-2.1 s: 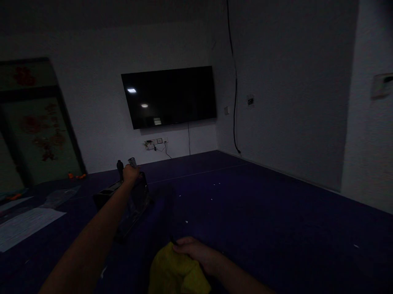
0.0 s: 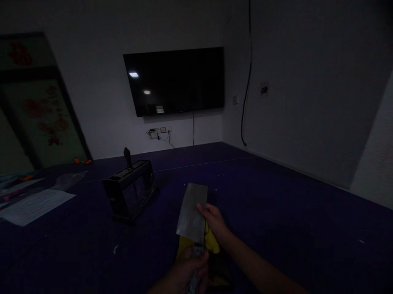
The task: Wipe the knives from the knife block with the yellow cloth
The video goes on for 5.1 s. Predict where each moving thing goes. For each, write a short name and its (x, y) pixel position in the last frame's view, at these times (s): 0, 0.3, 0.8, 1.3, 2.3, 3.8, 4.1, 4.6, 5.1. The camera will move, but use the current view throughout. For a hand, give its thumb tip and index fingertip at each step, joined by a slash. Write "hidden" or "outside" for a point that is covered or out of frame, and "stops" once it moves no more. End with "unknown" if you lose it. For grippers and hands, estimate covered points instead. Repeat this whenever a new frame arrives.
steel cleaver: (193, 222) (178, 213) (177, 213) (176, 209) (177, 207) (179, 207) (180, 207) (179, 211) (180, 212)
yellow and grey cloth: (206, 243) (202, 233) (202, 229) (191, 236) (186, 240) (190, 239) (191, 239) (193, 235) (196, 232)
left hand: (204, 247)/(205, 261) (192, 237)/(191, 250) (192, 242)/(192, 247) (193, 241)/(191, 239) (191, 245)/(188, 242) (192, 249)/(189, 245) (191, 248)/(188, 244) (191, 248)/(187, 244) (192, 253)/(187, 247)
right hand: (199, 205)/(195, 209) (199, 206)/(198, 208) (206, 207)/(205, 205) (193, 231)/(180, 223) (188, 242)/(176, 231) (192, 238)/(178, 233) (193, 235)/(177, 228) (198, 234)/(180, 212) (201, 227)/(183, 206)

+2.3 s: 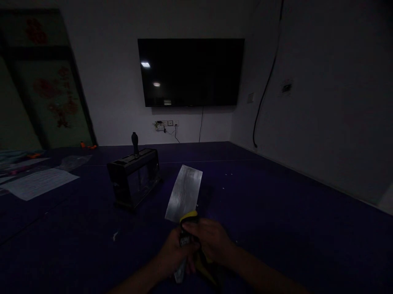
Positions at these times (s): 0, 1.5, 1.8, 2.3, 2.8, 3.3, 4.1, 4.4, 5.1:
steel cleaver: (184, 200) (187, 200) (188, 200) (187, 204) (188, 206) (190, 207) stops
yellow and grey cloth: (195, 237) (198, 236) (198, 236) (200, 232) (203, 229) (203, 210) (210, 209) stops
left hand: (199, 243)/(195, 238) (200, 247)/(195, 241) (199, 246)/(195, 241) (198, 246)/(193, 240) (199, 251)/(193, 244) (199, 253)/(193, 247) stops
right hand: (197, 239)/(184, 225) (200, 235)/(185, 227) (200, 232)/(184, 222) (206, 231)/(187, 206) (208, 224)/(191, 200) (212, 214)/(197, 196) (216, 211)/(207, 186) (215, 211)/(206, 187) (214, 213)/(204, 189)

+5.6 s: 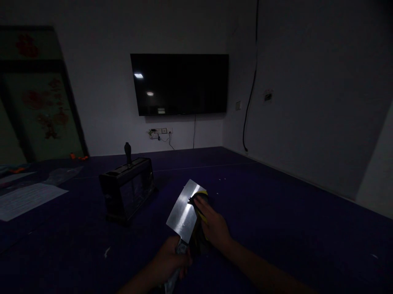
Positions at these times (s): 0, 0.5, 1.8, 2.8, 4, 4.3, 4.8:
steel cleaver: (184, 216) (185, 217) (184, 218) (186, 211) (187, 210) stops
yellow and grey cloth: (200, 218) (201, 218) (198, 221) (188, 226) (187, 225) (187, 226) (189, 222)
left hand: (191, 263)/(189, 257) (189, 264)/(188, 256) (191, 264)/(188, 258) (192, 265)/(191, 267) (193, 261)/(191, 256) (195, 259)/(192, 252) (196, 262)/(192, 258)
right hand: (207, 221)/(194, 200) (206, 220)/(195, 197) (204, 223)/(192, 206) (192, 250)/(179, 240) (190, 250)/(177, 238) (191, 250)/(177, 236) (193, 241)/(179, 228)

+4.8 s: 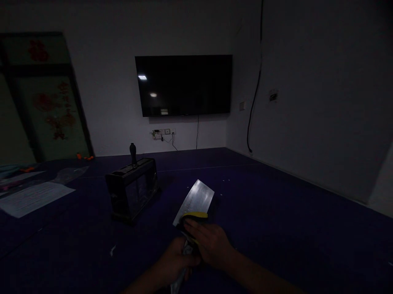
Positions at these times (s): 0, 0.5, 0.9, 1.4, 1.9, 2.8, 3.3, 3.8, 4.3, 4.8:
steel cleaver: (193, 208) (192, 208) (192, 210) (191, 213) (190, 217) (191, 219) (188, 207) (194, 205) stops
yellow and grey cloth: (193, 222) (193, 222) (192, 225) (196, 217) (197, 216) (199, 214) (193, 218) (192, 221) stops
left hand: (201, 262)/(197, 259) (200, 266)/(195, 259) (200, 265)/(197, 262) (200, 265)/(195, 258) (200, 258)/(195, 258) (194, 259)/(197, 257) (198, 252)/(194, 251) (198, 258)/(199, 251) (196, 259)/(198, 252) (196, 259)/(200, 244)
right hand: (198, 241)/(184, 228) (198, 241)/(184, 226) (196, 247)/(183, 236) (204, 232)/(188, 217) (203, 230)/(189, 213) (202, 226)/(190, 215) (197, 241)/(185, 226) (193, 244)/(182, 225) (195, 244)/(181, 225) (194, 251)/(180, 231)

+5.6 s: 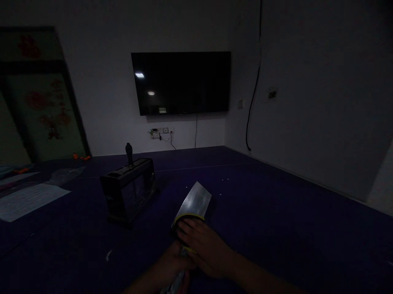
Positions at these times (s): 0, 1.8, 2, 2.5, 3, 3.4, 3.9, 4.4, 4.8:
steel cleaver: (193, 208) (198, 209) (196, 209) (194, 212) (197, 211) (196, 211) (197, 209) (196, 216) (190, 227)
yellow and grey cloth: (187, 225) (186, 229) (187, 228) (186, 233) (187, 233) (188, 229) (190, 227) (193, 223) (198, 224)
left hand: (195, 263)/(196, 241) (195, 274)/(199, 253) (194, 273)/(197, 265) (193, 274)/(194, 270) (193, 275)/(198, 263) (194, 274)/(198, 258) (195, 273)/(198, 259) (197, 276)/(199, 262) (197, 277)/(200, 260)
right hand: (189, 256)/(175, 235) (188, 264)/(173, 242) (187, 264)/(173, 244) (189, 269)/(176, 249) (188, 267)/(174, 245) (188, 260)/(174, 238) (190, 256)/(177, 236) (192, 241)/(184, 222) (196, 228)/(189, 211)

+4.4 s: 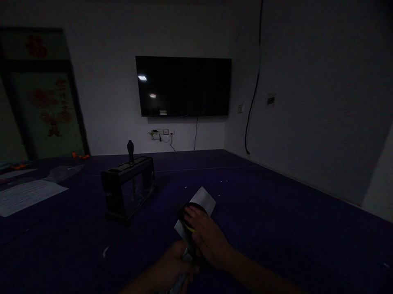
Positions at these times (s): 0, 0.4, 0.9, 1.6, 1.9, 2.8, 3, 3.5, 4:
steel cleaver: (195, 212) (190, 224) (193, 216) (189, 226) (189, 226) (190, 227) stops
yellow and grey cloth: (192, 219) (197, 220) (194, 220) (204, 219) (204, 218) (206, 219) (208, 218) stops
left hand: (196, 271)/(197, 258) (196, 272)/(198, 256) (196, 271)/(197, 257) (193, 276)/(200, 257) (193, 276)/(200, 256) (192, 278)/(199, 259) stops
right hand: (191, 236)/(183, 217) (195, 224)/(189, 207) (193, 234)/(185, 216) (199, 216)/(195, 201) (200, 216)/(196, 200) (201, 213)/(198, 198) (203, 211)/(202, 196) stops

